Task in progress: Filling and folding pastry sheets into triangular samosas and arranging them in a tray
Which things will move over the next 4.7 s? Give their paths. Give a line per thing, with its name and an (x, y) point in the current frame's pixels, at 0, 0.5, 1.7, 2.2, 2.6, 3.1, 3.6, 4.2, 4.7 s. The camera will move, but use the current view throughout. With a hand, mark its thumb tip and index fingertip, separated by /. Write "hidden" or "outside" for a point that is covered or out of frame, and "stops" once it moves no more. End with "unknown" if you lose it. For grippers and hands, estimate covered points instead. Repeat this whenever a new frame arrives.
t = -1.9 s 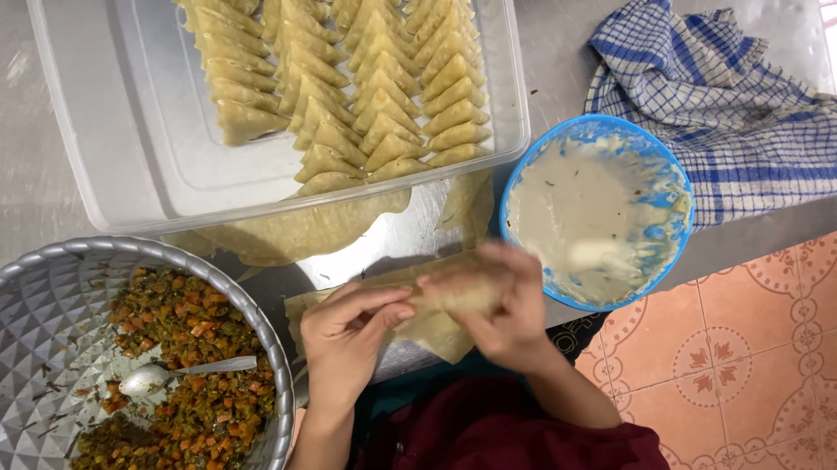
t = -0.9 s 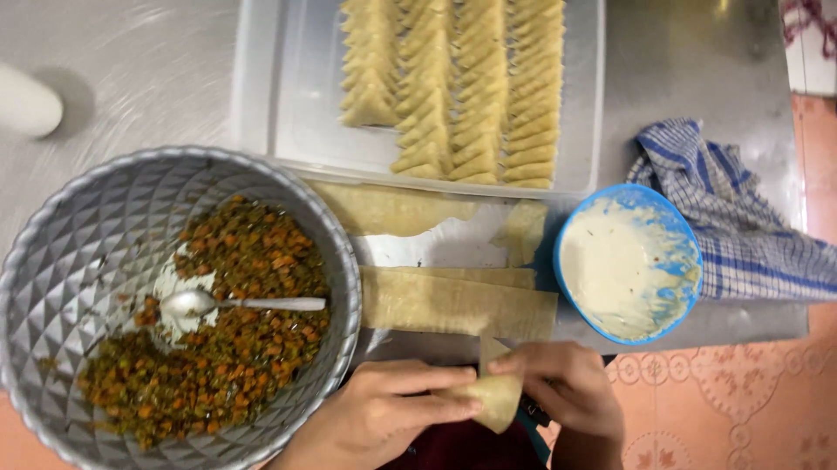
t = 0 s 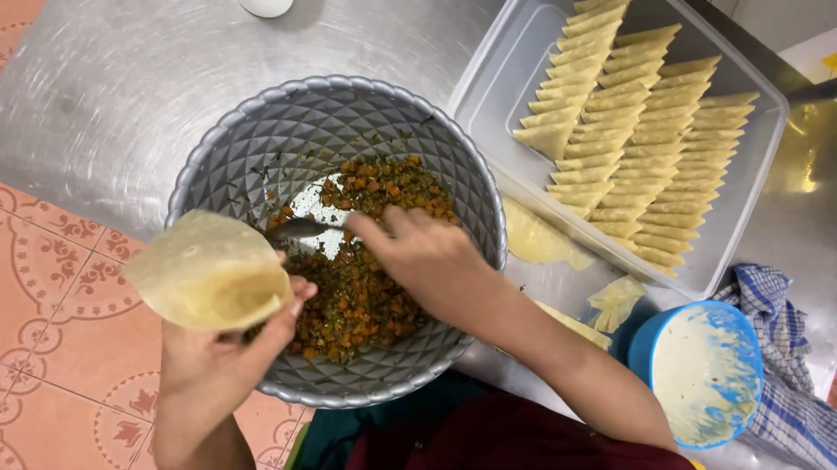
metal spoon: (320, 228) (440, 139) (384, 272) (386, 283) (382, 270) (396, 288) (405, 272) (404, 245) (408, 242)
pastry sheet / samosa: (212, 274) (201, 290) (231, 281) (239, 284) (239, 280) (341, 290) (261, 288) (327, 299) (551, 347)
left hand: (301, 320)/(278, 263) (284, 302)/(254, 255) (297, 292)/(281, 264) (294, 278)/(276, 272) (290, 279)/(278, 269) (387, 340)/(376, 295) (322, 316)/(307, 280) (346, 329)/(358, 299) (552, 378)/(557, 352)
right hand: (403, 235)/(357, 218) (488, 126)/(447, 91) (401, 277)/(421, 271) (405, 283)/(413, 280) (412, 280)/(425, 264) (462, 337)/(474, 343) (477, 314)/(460, 314) (420, 305)/(415, 276) (577, 392)/(567, 352)

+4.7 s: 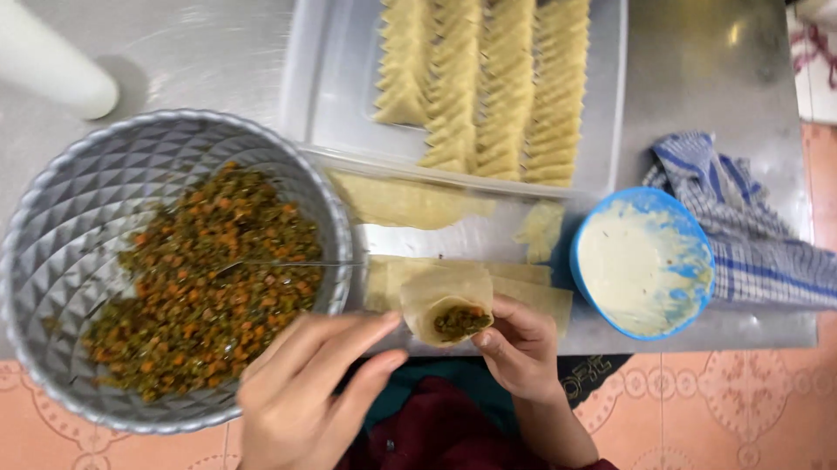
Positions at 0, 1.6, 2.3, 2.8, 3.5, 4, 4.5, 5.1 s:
pastry sheet / samosa: (447, 305) (490, 273) (479, 272) (509, 339) (501, 293) (485, 334) (490, 294) (536, 281)
left hand: (398, 341)/(396, 315) (508, 310)/(508, 299) (483, 295)/(482, 285) (493, 351)/(497, 345) (492, 331)/(472, 281) (487, 348)/(494, 310) (489, 318)/(479, 302) (525, 320)/(524, 282)
right hand: (481, 338)/(467, 303) (519, 278)/(521, 276) (505, 304)/(533, 269) (527, 285)/(534, 268) (505, 315)/(543, 280) (490, 348)/(487, 323) (610, 277)/(613, 261) (657, 291)/(548, 297)

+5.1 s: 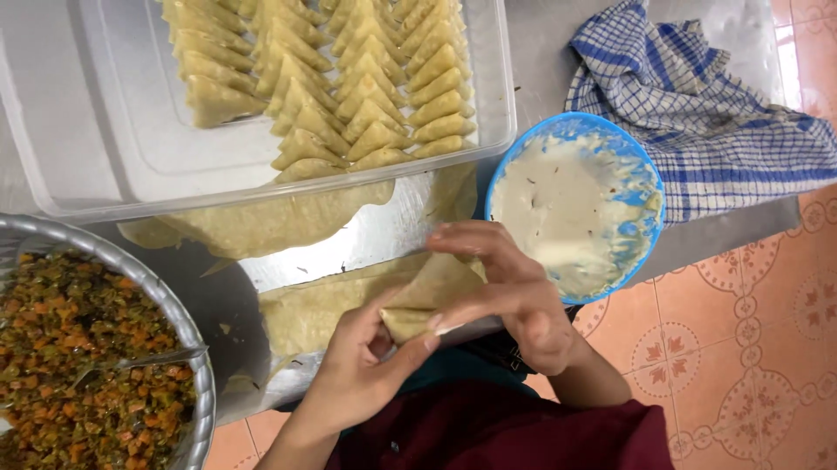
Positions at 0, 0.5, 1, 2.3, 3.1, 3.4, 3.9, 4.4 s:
pastry sheet / samosa: (425, 300) (436, 393) (384, 343) (396, 343) (383, 315) (399, 320) (404, 317) (402, 349)
left hand: (435, 334)/(431, 282) (422, 456)/(458, 351) (385, 396)/(389, 309) (399, 398)/(391, 301) (378, 351)/(380, 281) (405, 360)/(403, 329) (386, 347)/(372, 288) (401, 365)/(416, 373)
right hand: (541, 324)/(434, 327) (566, 377)/(464, 372) (515, 301)/(556, 265) (435, 396)/(476, 322) (415, 360)/(440, 281) (420, 332)/(445, 284) (426, 339)/(454, 297) (438, 358)/(415, 291)

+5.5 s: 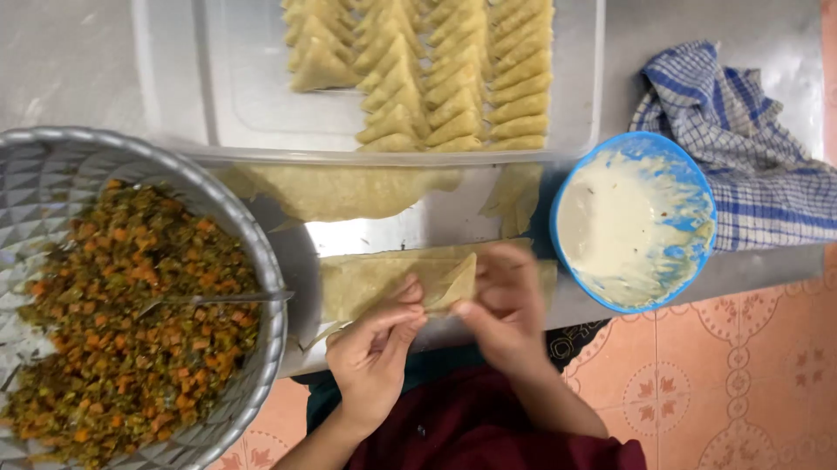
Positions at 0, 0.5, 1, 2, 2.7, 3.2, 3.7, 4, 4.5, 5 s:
pastry sheet / samosa: (445, 287) (321, 98) (320, 86) stops
pastry sheet / samosa: (379, 285) (379, 285) (379, 285) (449, 293) (472, 291) (440, 269) (442, 266) (443, 285) (429, 292) (392, 379)
left hand: (419, 317)/(419, 313) (378, 296)/(386, 293) (375, 299)/(379, 299) (416, 321)/(413, 290) (492, 319)/(482, 279) (424, 288)/(411, 260) (456, 297)/(440, 273) (453, 318)/(432, 269) (436, 316)/(407, 293) (389, 439)/(401, 389)
right hand: (460, 301)/(487, 254) (337, 87)/(294, 43) (333, 89)/(290, 34) (507, 311)/(525, 285) (494, 308)/(525, 270) (453, 282)/(467, 255) (465, 299)/(477, 252) (466, 309)/(474, 297) (466, 281)/(476, 258) (447, 300)/(453, 256)

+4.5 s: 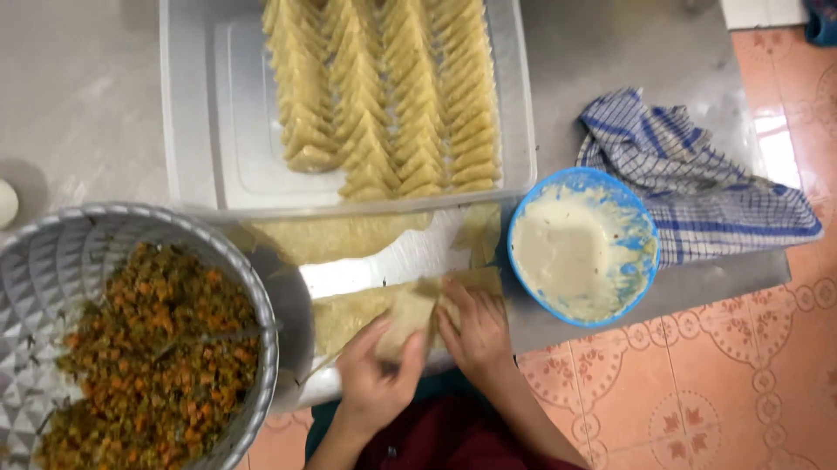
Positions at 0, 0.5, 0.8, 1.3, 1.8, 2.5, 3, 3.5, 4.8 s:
metal spoon: (216, 338) (216, 338) (216, 338) (216, 338) (216, 338) (216, 338) (216, 338) (123, 320) (93, 375)
pastry sheet / samosa: (408, 320) (367, 394) (436, 296) (445, 280) (438, 344) (393, 440) (336, 450) outside (95, 410)
left hand: (414, 340)/(387, 322) (360, 439)/(371, 396) (419, 327)/(429, 308) (393, 313)/(393, 305) (375, 374)/(377, 361) outside/(351, 468) outside/(348, 469) (86, 452)/outside (131, 426)/(98, 406)
right hand: (441, 308)/(448, 287) (420, 324)/(423, 285) (453, 319)/(470, 278) (426, 321)/(471, 244) (447, 330)/(457, 285) (408, 426)/(407, 406) (221, 380)/(203, 357) (169, 309)/(112, 320) (93, 406)/(79, 419)

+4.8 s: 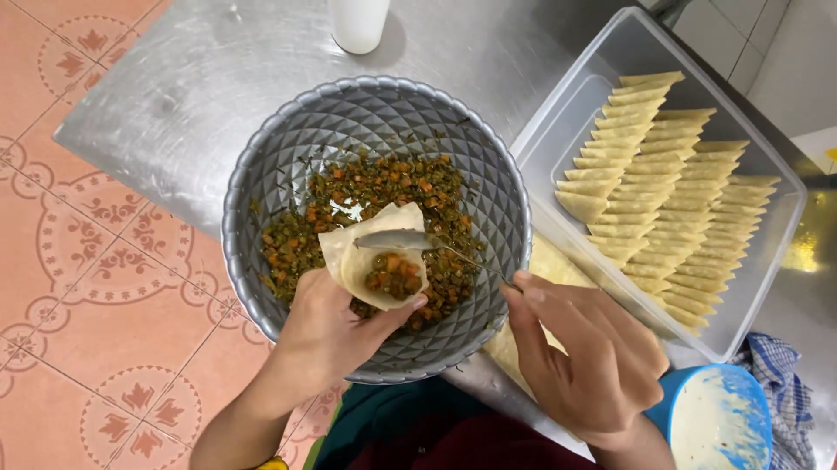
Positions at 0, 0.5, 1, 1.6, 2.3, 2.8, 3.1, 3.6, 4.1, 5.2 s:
metal spoon: (432, 243) (464, 268) (458, 263) stops
pastry sheet / samosa: (377, 258) (404, 307) (571, 374) (632, 389) (614, 370) (588, 395) (611, 430) (609, 391) (565, 412) (665, 436)
left hand: (422, 300)/(406, 263) (422, 345)/(423, 319) (599, 440)/(597, 404) (651, 429)/(632, 398) (616, 408)/(605, 388) (581, 411)/(570, 414) (589, 423)/(597, 422) (578, 404)/(580, 366) (557, 423)/(580, 399) (638, 467)/(638, 413)
right hand: (510, 287)/(539, 298) (468, 310)/(475, 282) (584, 418)/(581, 373) (635, 408)/(640, 396) (638, 417)/(658, 367) (627, 407)/(652, 383) (628, 435)/(645, 381) (610, 415)/(649, 392) (576, 432)/(588, 408) outside/(660, 424)

